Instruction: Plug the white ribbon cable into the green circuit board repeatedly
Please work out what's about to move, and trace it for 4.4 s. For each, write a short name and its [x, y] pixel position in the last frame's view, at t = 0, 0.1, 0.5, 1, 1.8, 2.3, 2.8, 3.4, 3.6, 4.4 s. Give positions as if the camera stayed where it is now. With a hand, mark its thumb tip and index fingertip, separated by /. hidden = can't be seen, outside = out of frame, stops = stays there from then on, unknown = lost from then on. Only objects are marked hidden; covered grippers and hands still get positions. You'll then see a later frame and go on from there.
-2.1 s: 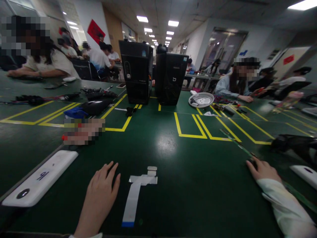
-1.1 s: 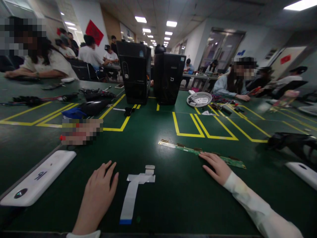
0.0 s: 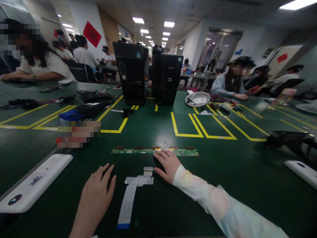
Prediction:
white ribbon cable with blue tip: [131, 190] [131, 190] [131, 190] [131, 190] [150, 176] [153, 174] stops
left hand: [114, 177]/[112, 166] [114, 177]/[112, 166] [114, 177]/[112, 166] [117, 178]/[119, 165] [160, 183]/[167, 171] [168, 185]/[169, 168] [170, 184]/[169, 166] [170, 182]/[169, 165] [171, 181]/[170, 165] [170, 179]/[170, 164]
right hand: [154, 169]/[154, 155] [152, 170]/[153, 155] [165, 163]/[161, 153] [181, 167]/[176, 155] [176, 167]/[171, 157] stops

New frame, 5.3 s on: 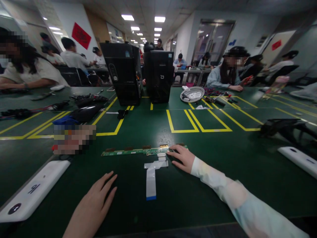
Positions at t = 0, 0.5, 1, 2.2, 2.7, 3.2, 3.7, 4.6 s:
long green circuit board: [146, 151] [145, 152] [179, 156] [253, 151] [253, 148] stops
white ribbon cable with blue tip: [151, 173] [151, 172] [182, 177] [235, 147] [235, 145] [224, 147] [167, 152] [130, 184]
left hand: [115, 188]/[117, 175] [116, 180]/[116, 169] [117, 180]/[117, 169] [117, 179]/[117, 168] [117, 179]/[116, 168] [118, 178]/[118, 167] [118, 178]/[115, 167] [115, 177]/[116, 166]
right hand: [173, 162]/[167, 154] [165, 170]/[160, 157] [200, 179]/[192, 164] [248, 158]/[250, 154] [245, 152]/[250, 152] [236, 152]/[236, 150] [177, 153]/[174, 144] [145, 187]/[140, 169]

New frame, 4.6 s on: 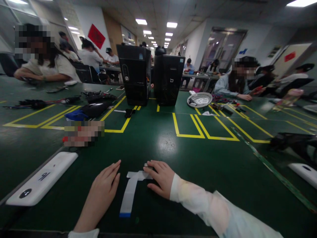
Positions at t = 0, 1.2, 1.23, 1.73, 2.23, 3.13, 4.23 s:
long green circuit board: [262, 159] [258, 158] [258, 158] [245, 160] [231, 159] [203, 158] [156, 153]
right hand: [148, 188]/[143, 169] [238, 147]/[247, 147] [238, 147]/[247, 147] [237, 164]/[241, 154] unknown

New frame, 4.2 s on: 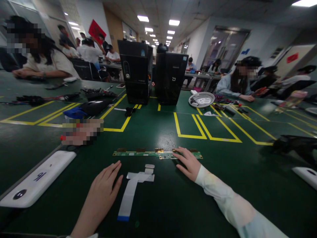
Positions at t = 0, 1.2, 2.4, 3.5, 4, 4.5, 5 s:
long green circuit board: [158, 154] [144, 151] [148, 152] stops
white ribbon cable with blue tip: [132, 185] [132, 185] [153, 176] stops
left hand: [122, 177]/[121, 164] [122, 177]/[121, 163] [166, 178]/[170, 166] [164, 177]/[168, 164] [164, 175]/[169, 164] [167, 175]/[169, 162] [141, 167]/[144, 158]

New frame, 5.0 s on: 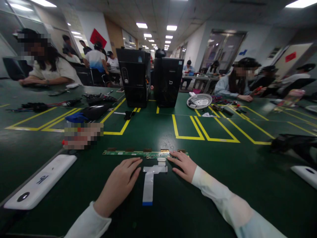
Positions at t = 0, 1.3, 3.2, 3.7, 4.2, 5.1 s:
long green circuit board: [146, 154] [195, 167] [260, 159] stops
white ribbon cable with blue tip: [149, 178] [194, 194] [247, 160] [232, 155] [169, 163] [123, 197]
left hand: [139, 169]/[142, 160] [117, 178]/[116, 167] [117, 179]/[116, 167] [117, 179]/[116, 167] [116, 178]/[115, 167] [110, 176]/[111, 165]
right hand: [174, 168]/[168, 158] [216, 205]/[207, 186] [264, 168]/[268, 169] [240, 166]/[242, 160] [184, 168]/[179, 156] [145, 201]/[138, 179]

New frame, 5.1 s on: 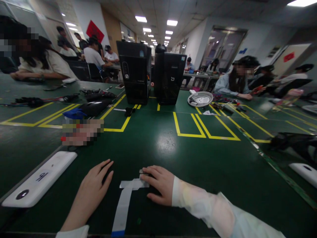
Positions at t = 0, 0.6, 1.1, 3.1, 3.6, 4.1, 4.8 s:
long green circuit board: [263, 157] [263, 157] [264, 157] hidden [241, 161] [233, 159] [193, 150]
right hand: [149, 198]/[141, 177] [174, 160]/[171, 146] [248, 150]/[259, 152] unknown

